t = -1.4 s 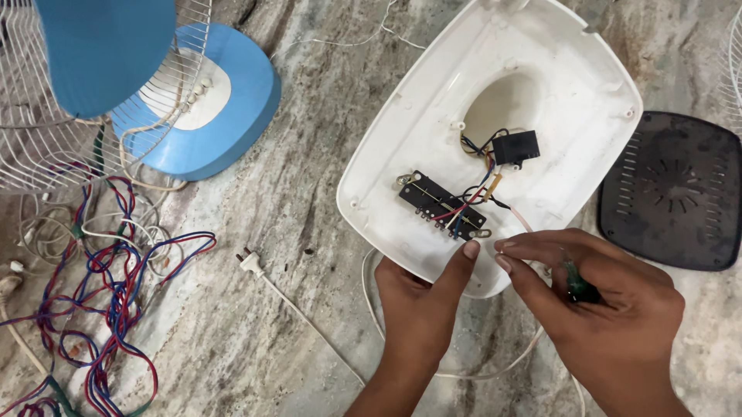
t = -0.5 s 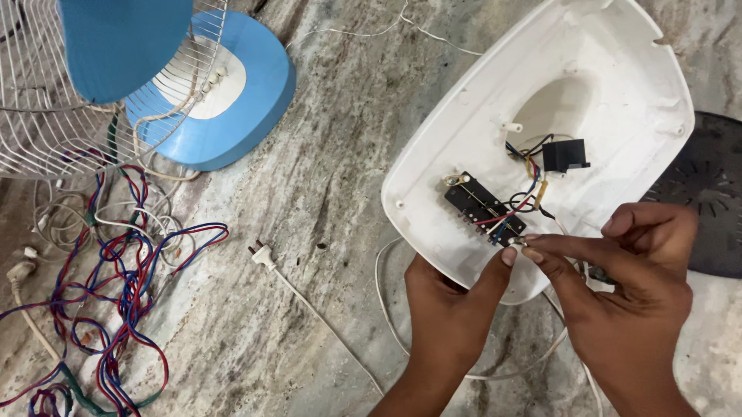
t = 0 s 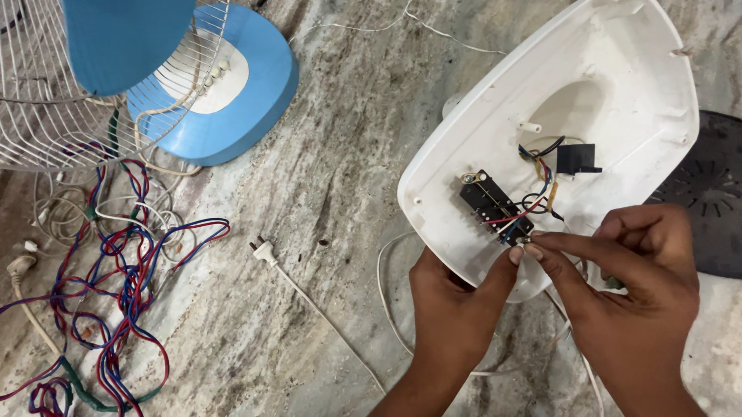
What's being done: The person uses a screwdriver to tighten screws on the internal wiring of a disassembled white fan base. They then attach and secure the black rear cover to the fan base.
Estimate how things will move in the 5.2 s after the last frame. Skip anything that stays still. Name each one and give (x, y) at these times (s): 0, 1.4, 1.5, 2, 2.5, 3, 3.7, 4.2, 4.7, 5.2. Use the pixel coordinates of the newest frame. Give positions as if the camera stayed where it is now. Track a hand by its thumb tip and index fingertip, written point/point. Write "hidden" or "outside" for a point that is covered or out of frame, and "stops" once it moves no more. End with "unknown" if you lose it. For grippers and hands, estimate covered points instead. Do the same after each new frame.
white plastic fan base with motor and wiring: (552, 151) (529, 139) (526, 134) (531, 141) (536, 149) (535, 149) (538, 148) (546, 152) (548, 155) (555, 160)
green screwdriver: (611, 281) (668, 264) (647, 274) (595, 287) (580, 285) (578, 285) (545, 256) (572, 278) (570, 274) (564, 275)
left hand: (514, 253)/(501, 233) (501, 245)/(486, 229) (499, 241)/(484, 230) (500, 243)/(481, 225) (501, 247)/(482, 229) (499, 248)/(484, 229) (503, 248)/(481, 226) (504, 249)/(480, 232) stops
right hand: (538, 258)/(551, 229) (636, 264)/(643, 220) (619, 275)/(609, 236) (572, 285)/(574, 258) (562, 289)/(565, 265) (557, 284)/(558, 262) (557, 282)/(563, 268) (552, 279)/(556, 252) (559, 276)/(563, 263) (544, 278)/(560, 252)

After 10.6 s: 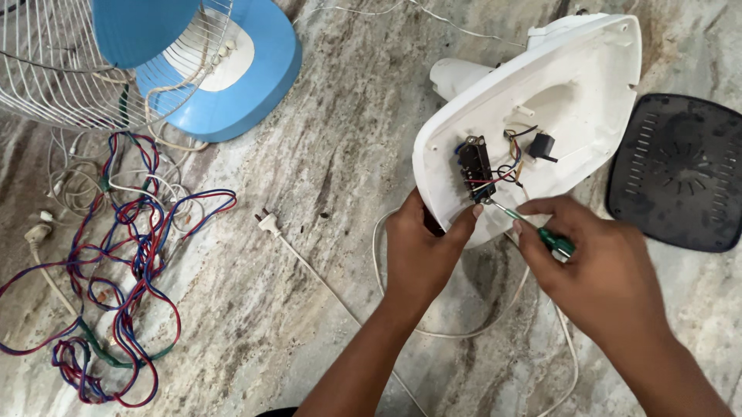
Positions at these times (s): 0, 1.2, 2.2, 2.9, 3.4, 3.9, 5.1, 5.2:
right hand: (519, 230)/(528, 210) (514, 235)/(514, 217) (512, 236)/(518, 226) (522, 237)/(526, 221) (520, 232)/(523, 228) (519, 232)/(521, 220) (517, 236)/(515, 224) (512, 230)/(510, 226)

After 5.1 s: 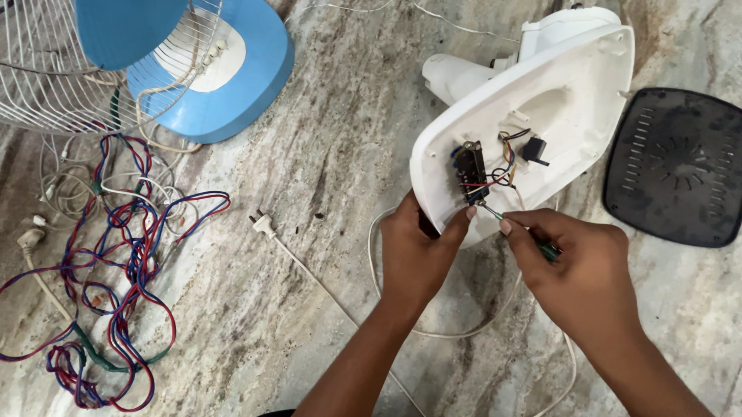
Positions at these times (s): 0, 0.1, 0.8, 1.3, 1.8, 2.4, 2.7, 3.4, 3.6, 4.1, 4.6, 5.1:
green screwdriver: (524, 234) (524, 234) (526, 236) (502, 219) (506, 220) (520, 234) (498, 221) (528, 226) (526, 226) (511, 221) (515, 226) (521, 227)

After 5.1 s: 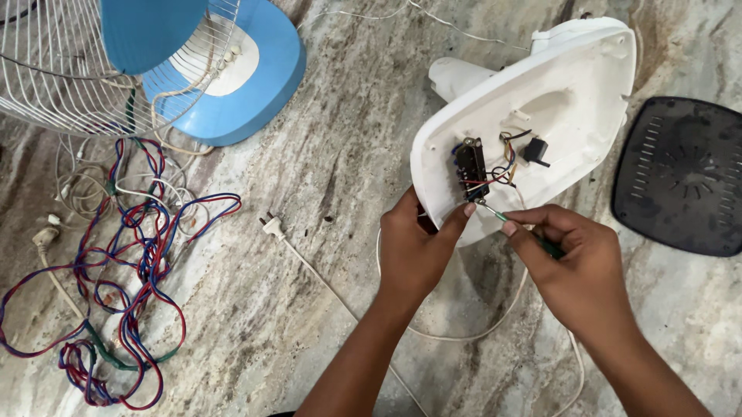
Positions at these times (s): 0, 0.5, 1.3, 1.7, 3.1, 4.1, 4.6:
white plastic fan base with motor and wiring: (524, 131) (516, 122) (521, 123) (518, 121) (518, 127) (522, 147) (540, 165)
green screwdriver: (525, 232) (541, 230) (532, 228) (506, 217) (509, 222) (619, 178) (613, 167)
left hand: (471, 208)/(451, 192) (467, 202)/(453, 186) (470, 204)/(454, 189) (466, 202)/(453, 186) (468, 206)/(449, 191) (502, 238)/(489, 215) (521, 256)/(508, 223)
right hand: (509, 230)/(505, 220) (527, 234)/(529, 211) (526, 232)/(525, 213) (515, 232)/(515, 215) (521, 212)/(502, 226) (585, 182)/(591, 147) (565, 198)/(588, 148)

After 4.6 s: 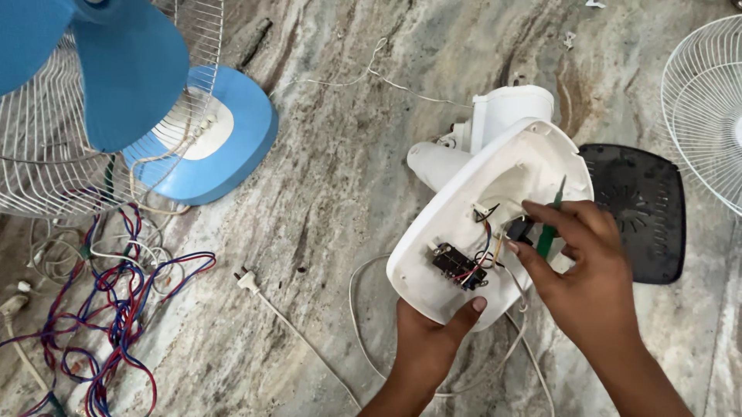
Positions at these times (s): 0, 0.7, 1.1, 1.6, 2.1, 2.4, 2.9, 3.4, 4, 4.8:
white plastic fan base with motor and wiring: (492, 218) (509, 225) (514, 227) (447, 211) (466, 224) (466, 224) (466, 224) (466, 224) (452, 227) (485, 239)
green screwdriver: (551, 222) (537, 236) (552, 231) (572, 224) (589, 235) (598, 284) (633, 294) (608, 226) (602, 241) (585, 291)
left hand: (481, 304)/(468, 271) (496, 312)/(477, 275) (502, 316)/(482, 277) (427, 275)/(403, 248) (418, 303)/(363, 275) (548, 397)/(555, 390) outside/(558, 360) (342, 256)/(328, 238) (388, 262)/(382, 245) (390, 279)/(397, 252)
right hand: (514, 250)/(529, 207) (527, 233)/(527, 206) (525, 230)/(523, 203) (567, 213)/(573, 190) (609, 221)/(604, 205) (643, 280)/(616, 255) (647, 261)/(642, 246) (594, 237)/(601, 207) (572, 245)/(564, 235) (535, 286)/(549, 251)

